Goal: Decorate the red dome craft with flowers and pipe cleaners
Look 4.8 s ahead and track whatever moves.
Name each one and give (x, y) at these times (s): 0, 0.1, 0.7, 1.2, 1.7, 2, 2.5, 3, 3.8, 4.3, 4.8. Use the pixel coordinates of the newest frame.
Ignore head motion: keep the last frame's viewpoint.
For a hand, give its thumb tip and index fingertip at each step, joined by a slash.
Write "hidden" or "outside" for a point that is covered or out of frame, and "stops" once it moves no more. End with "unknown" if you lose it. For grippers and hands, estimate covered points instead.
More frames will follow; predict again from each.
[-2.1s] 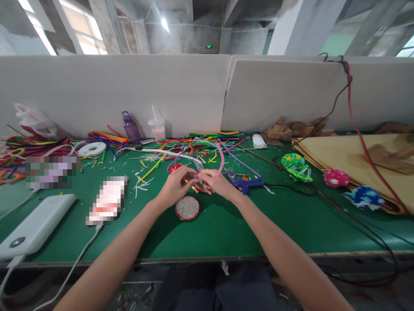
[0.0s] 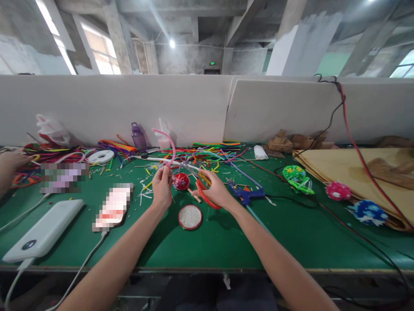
pink pipe cleaner: (173, 151) (176, 151) (201, 159) (205, 163) (188, 176) (189, 176) (193, 177) (200, 183) stops
red-handled scissors: (202, 186) (201, 188) (201, 188) (203, 193) (203, 189) (203, 193) (202, 194) (205, 197) stops
left hand: (170, 166)/(171, 172) (170, 166)/(171, 174) (185, 172)/(183, 179) (189, 174)/(187, 180) (191, 175)/(190, 179) (191, 174)/(192, 177) (195, 177)/(194, 180) (201, 184)/(200, 184) (200, 183)/(197, 190) (200, 184)/(197, 191) (197, 186)/(197, 190)
right hand: (192, 193)/(197, 169) (190, 198)/(194, 174) (191, 196)/(195, 174) (194, 193)/(195, 181) (194, 188)/(196, 182) (202, 192)/(204, 176) (198, 190)/(204, 179) (207, 178)/(201, 178) (201, 184)/(197, 185) (201, 186)/(198, 187) (202, 186)/(197, 189)

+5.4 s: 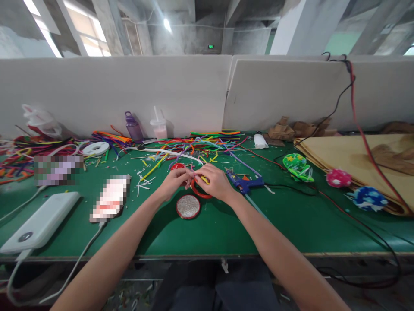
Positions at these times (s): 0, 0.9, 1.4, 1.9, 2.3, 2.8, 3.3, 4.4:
right hand: (198, 176)/(193, 178) (197, 174)/(194, 177) (195, 177)/(194, 181) (197, 179)/(196, 185) (198, 178)/(197, 185) (198, 174)/(195, 176) (197, 177)/(191, 173) (199, 175)/(195, 176)

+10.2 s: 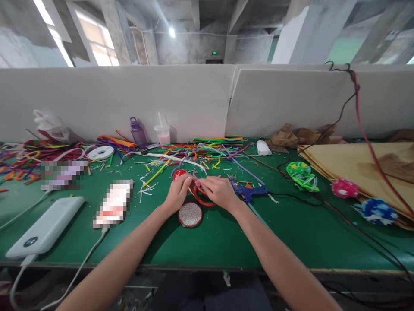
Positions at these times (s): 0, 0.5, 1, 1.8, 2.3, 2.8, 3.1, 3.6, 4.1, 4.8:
left hand: (192, 177)/(196, 184) (197, 181)/(197, 185) stops
right hand: (202, 183)/(199, 184) (201, 181)/(202, 190) (198, 185)/(205, 195) (199, 186)/(205, 195) (200, 184)/(203, 195) (199, 187)/(202, 194) (201, 184)/(204, 191) (198, 187)/(201, 196) (197, 187)/(203, 194) (199, 182)/(202, 190)

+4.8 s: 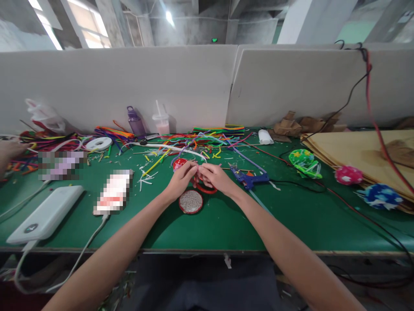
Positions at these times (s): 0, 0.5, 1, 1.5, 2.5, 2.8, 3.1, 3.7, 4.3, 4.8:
left hand: (198, 167)/(199, 171) (199, 170)/(201, 172) (199, 170)/(202, 170) (199, 171)/(203, 172) (204, 172)/(201, 179) (204, 173)/(200, 179) (203, 172)/(200, 178) (202, 176)/(201, 177) (202, 177)/(200, 181) (198, 170)/(197, 177)
right hand: (198, 168)/(201, 176) (200, 171)/(205, 179) (200, 170)/(205, 178) (201, 171)/(205, 180) (203, 170)/(209, 179) (202, 171)/(208, 180) (202, 171)/(207, 180) (202, 171)/(207, 180) (199, 173)/(205, 182) (201, 170)/(206, 178)

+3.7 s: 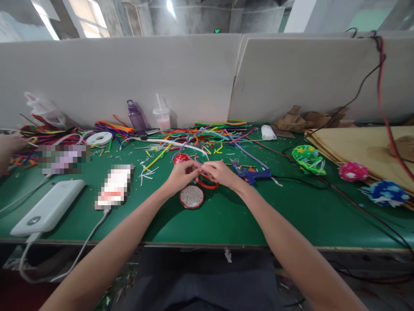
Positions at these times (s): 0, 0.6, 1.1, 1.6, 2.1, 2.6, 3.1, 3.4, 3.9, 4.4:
pink pipe cleaner: (201, 168) (199, 167) (199, 166) (199, 166) (198, 167) (201, 159) stops
red dome craft: (182, 159) (182, 159) (182, 159) (182, 159) (182, 159) (182, 159) (186, 158) (190, 159) (189, 155) (192, 156)
left hand: (203, 171)/(202, 172) (203, 172)/(201, 176) (199, 164)/(198, 172) (202, 169)/(199, 172) (202, 172)/(200, 173) (173, 156)/(172, 151) (183, 155)/(184, 151) (185, 156)/(187, 152) (183, 155)/(184, 150) (185, 156)/(187, 152)
right hand: (203, 166)/(208, 175) (200, 168)/(206, 177) (202, 165)/(206, 173) (201, 165)/(205, 173) (199, 169)/(207, 174) (203, 158)/(205, 166) (204, 157)/(206, 166) (205, 156)/(209, 166) (205, 158)/(208, 167) (203, 159)/(207, 168)

